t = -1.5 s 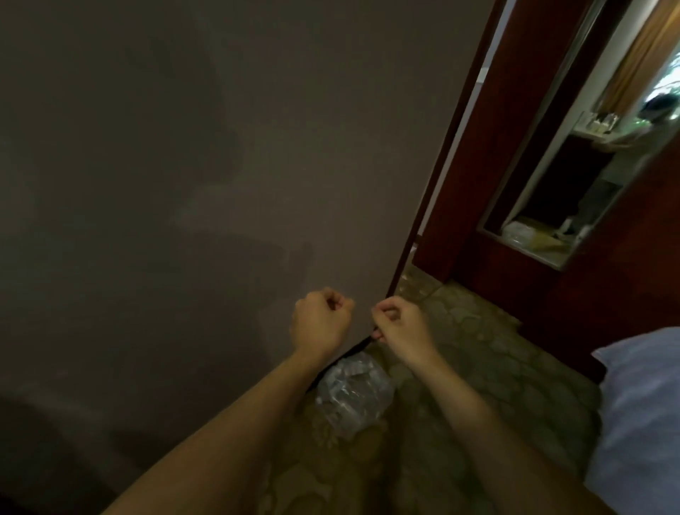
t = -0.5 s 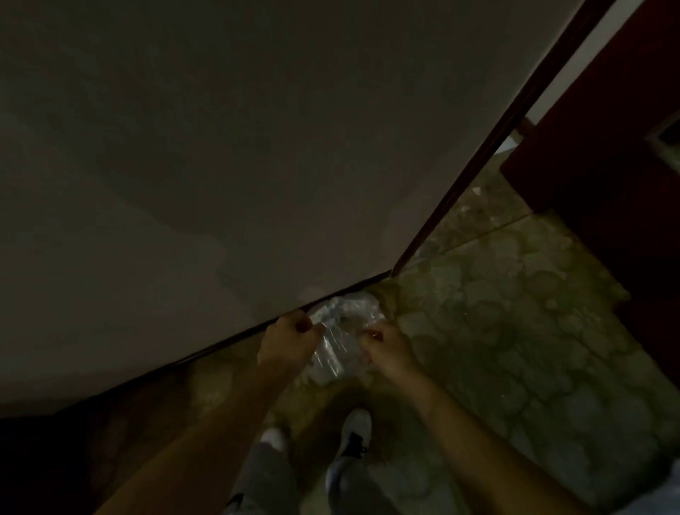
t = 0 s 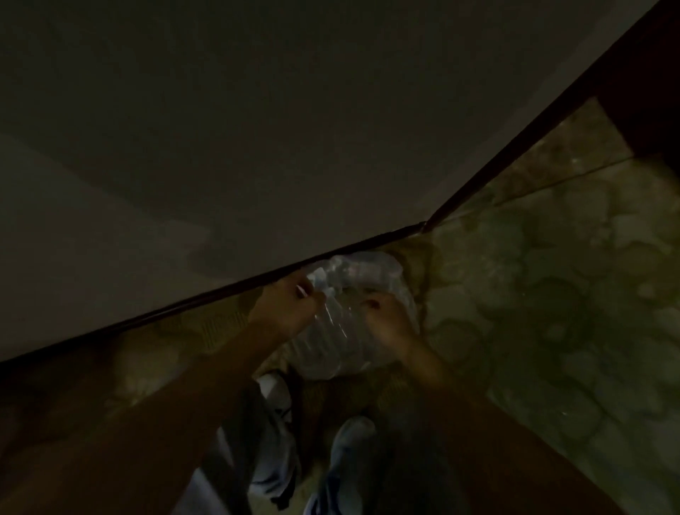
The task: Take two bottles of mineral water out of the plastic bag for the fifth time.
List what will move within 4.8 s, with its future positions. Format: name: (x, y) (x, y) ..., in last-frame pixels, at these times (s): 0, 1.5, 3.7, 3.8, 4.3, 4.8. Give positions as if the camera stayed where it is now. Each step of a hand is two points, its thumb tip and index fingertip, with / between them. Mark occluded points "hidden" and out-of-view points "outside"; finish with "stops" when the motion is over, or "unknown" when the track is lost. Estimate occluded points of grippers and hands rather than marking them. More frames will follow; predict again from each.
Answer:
clear water bottle with white cap: hidden hidden (309, 294) (312, 294) (320, 288) (325, 280)
clear water bottle with white cap: hidden hidden hidden (335, 306) (352, 294) (374, 283)
left hand: (323, 289)/(316, 292) (333, 292)/(327, 280) (320, 304)/(309, 287) (323, 304)/(315, 288) (331, 299)/(326, 283) (338, 287)/(339, 272)
right hand: (363, 301)/(358, 309) (339, 277)/(338, 279) (330, 319)/(329, 311) (329, 321)/(332, 304) (353, 300)/(353, 277) (382, 243)/(358, 251)

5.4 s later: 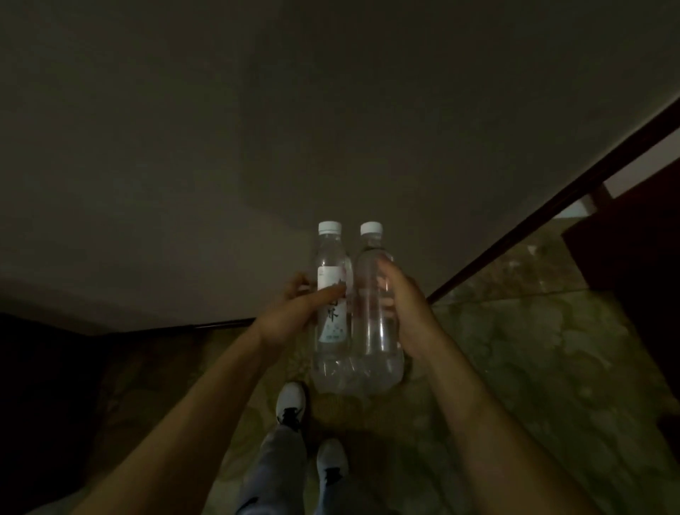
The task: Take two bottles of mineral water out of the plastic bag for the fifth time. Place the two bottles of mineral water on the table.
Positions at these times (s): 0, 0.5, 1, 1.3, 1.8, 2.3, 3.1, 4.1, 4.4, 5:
clear water bottle with white cap: (331, 297) (170, 289) hidden hidden hidden hidden hidden hidden hidden hidden
clear water bottle with white cap: (375, 297) (250, 266) hidden hidden hidden hidden hidden hidden hidden hidden
left hand: (340, 289)/(331, 285) (166, 288)/(183, 268) unknown
right hand: (378, 258)/(361, 275) (226, 228)/(238, 235) unknown

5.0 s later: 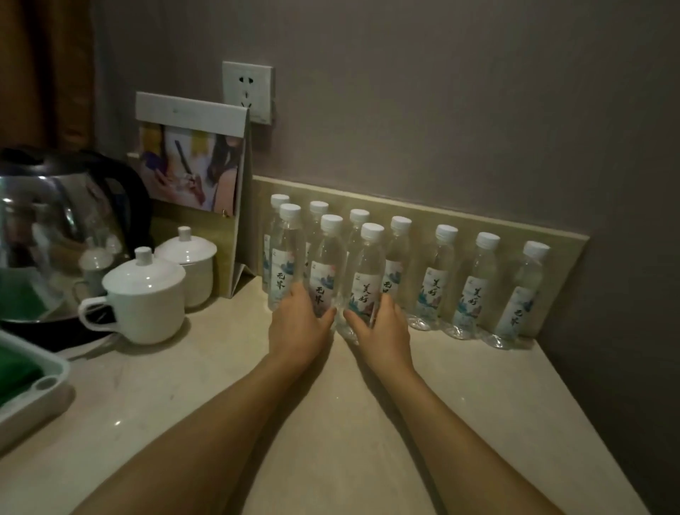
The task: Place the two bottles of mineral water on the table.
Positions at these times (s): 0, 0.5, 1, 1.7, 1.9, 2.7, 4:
left hand: (335, 305)/(317, 291) (333, 298)/(313, 288) (335, 296)/(312, 285) (335, 298)/(312, 284) (335, 298)/(312, 284) (333, 299)/(313, 285) (338, 301)/(325, 305)
right hand: (348, 307)/(370, 296) (348, 302)/(370, 292) (353, 300)/(375, 296) (352, 300)/(375, 301) (352, 301)/(375, 301) (353, 300)/(377, 299) (361, 304)/(387, 296)

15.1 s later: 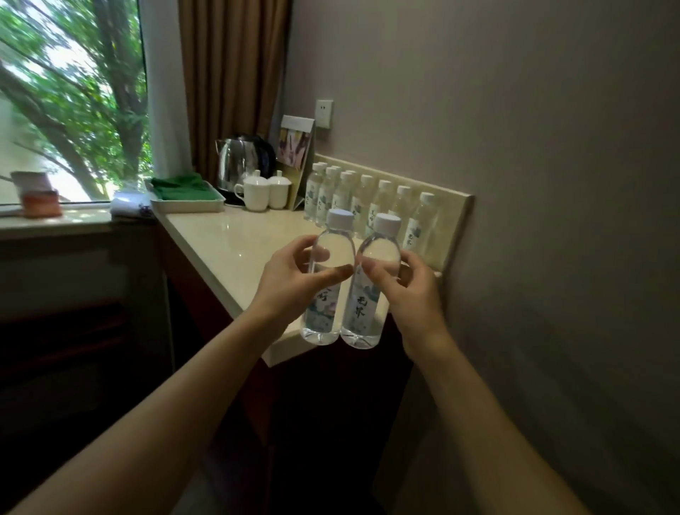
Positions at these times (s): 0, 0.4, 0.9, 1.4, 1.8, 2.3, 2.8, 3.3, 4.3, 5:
clear water bottle with white cap: (328, 278) (329, 252) (324, 232) (325, 232) (329, 227) (340, 219) (352, 214) (359, 212) stops
clear water bottle with white cap: (373, 282) (362, 255) (353, 238) (352, 238) (351, 234) (359, 226) (368, 220) (376, 219) stops
left hand: (353, 269)/(329, 238) (344, 242)/(334, 222) (337, 229)/(330, 214) (326, 260)/(319, 236) (328, 256)/(318, 239) (339, 247)/(331, 232) (348, 236)/(341, 229) (352, 231)/(345, 228) stops
right hand: (362, 258)/(378, 250) (355, 240)/(367, 231) (343, 224)/(361, 217) (328, 252)/(357, 247) (329, 251)/(354, 245) (340, 241)/(368, 237) (350, 234)/(373, 235) (357, 232)/(378, 234) stops

